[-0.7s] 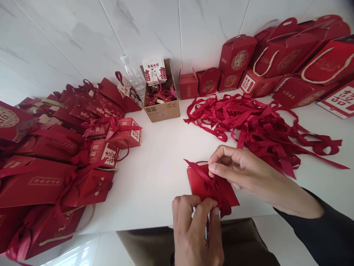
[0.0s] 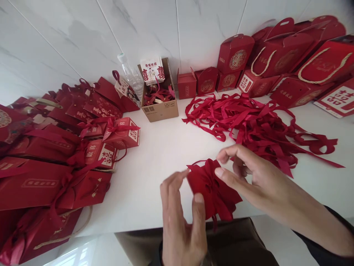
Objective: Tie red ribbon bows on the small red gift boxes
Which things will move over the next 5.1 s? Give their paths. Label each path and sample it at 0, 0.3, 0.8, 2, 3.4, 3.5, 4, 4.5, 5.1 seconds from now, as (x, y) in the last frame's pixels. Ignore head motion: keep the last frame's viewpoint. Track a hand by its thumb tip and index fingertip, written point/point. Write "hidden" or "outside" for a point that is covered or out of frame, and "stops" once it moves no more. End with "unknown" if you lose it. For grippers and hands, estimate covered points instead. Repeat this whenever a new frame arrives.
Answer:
left hand: (193, 194)/(191, 173) (200, 174)/(205, 175) (187, 168)/(192, 161) (190, 167)/(192, 174) (193, 171)/(194, 180) (192, 174)/(193, 182) (193, 177)/(191, 185) (189, 173)/(188, 185) (180, 178)/(180, 179)
right hand: (217, 169)/(218, 163) (223, 187)/(226, 196) (221, 202)/(222, 198) (228, 189)/(232, 196) (232, 190)/(232, 196) (232, 188)/(231, 195) (233, 188)/(232, 195) (234, 188)/(231, 195) (242, 186)/(233, 168)

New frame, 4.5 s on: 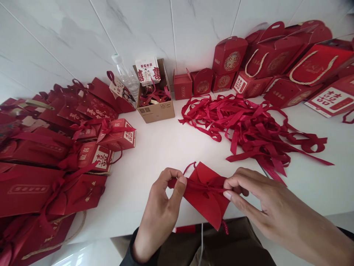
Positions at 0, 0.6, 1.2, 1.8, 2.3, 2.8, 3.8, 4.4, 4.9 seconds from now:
small red gift box with petal top: (207, 194) (206, 194) (204, 195) (209, 192) (211, 190) (212, 188) (212, 191) (212, 199) (207, 200)
red ribbon bow: (207, 189) (205, 190) (203, 189) (207, 186) (211, 184) (213, 182) (212, 185) (212, 189) (208, 190)
left hand: (184, 174)/(184, 186) (176, 180)/(176, 181) (171, 183)/(171, 178) (166, 185)/(164, 179) (206, 194)/(190, 156) (206, 188)/(196, 161) (198, 186)/(200, 191) (195, 190)/(206, 192) (188, 188)/(192, 198)
right hand: (229, 188)/(227, 196) (237, 186)/(228, 168) (233, 181)/(235, 188) (239, 178)/(243, 184) (239, 175)/(243, 180) (265, 163)/(267, 162) (228, 183)/(227, 178) (229, 179)/(225, 177) (214, 173)/(217, 169)

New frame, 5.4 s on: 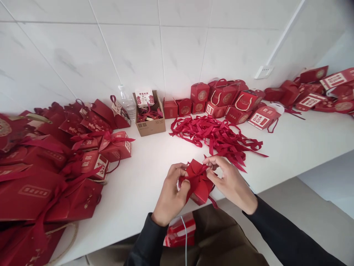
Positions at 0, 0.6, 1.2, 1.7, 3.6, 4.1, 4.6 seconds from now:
small red gift box with petal top: (198, 182) (196, 181) (193, 181) (193, 181) (81, 135) hidden hidden
red ribbon bow: (197, 176) (196, 175) (192, 175) (192, 173) (82, 124) hidden hidden
left hand: (186, 179)/(189, 182) (182, 179)/(184, 182) (173, 179)/(174, 174) (179, 174)/(179, 177) (97, 136)/(72, 120) unknown
right hand: (208, 169)/(203, 164) (212, 169)/(208, 170) (206, 167)/(202, 168) (206, 170)/(207, 170) unknown

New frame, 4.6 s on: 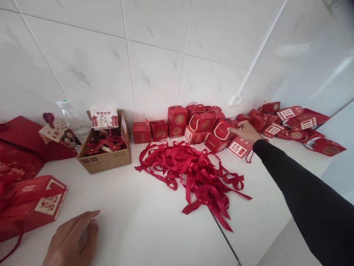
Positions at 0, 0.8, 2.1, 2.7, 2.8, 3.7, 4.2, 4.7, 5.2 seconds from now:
red gift box with rope handles: (224, 129) (135, 204) (130, 244) outside outside outside outside outside outside
red ribbon strip: hidden hidden (149, 230) (167, 265) outside outside outside outside outside
left hand: (93, 223)/(97, 214) (95, 229)/(95, 215) (112, 254)/(127, 222) outside outside outside outside outside outside
right hand: (231, 125)/(234, 122) (148, 217)/(158, 202) (139, 233)/(149, 236) outside outside outside outside outside/(137, 249) outside

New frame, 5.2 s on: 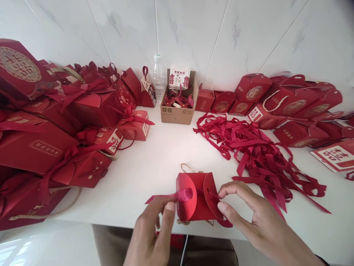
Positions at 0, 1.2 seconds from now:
left hand: (175, 202)/(179, 208) (175, 190)/(171, 204)
right hand: (219, 199)/(219, 204) (237, 197)/(238, 191)

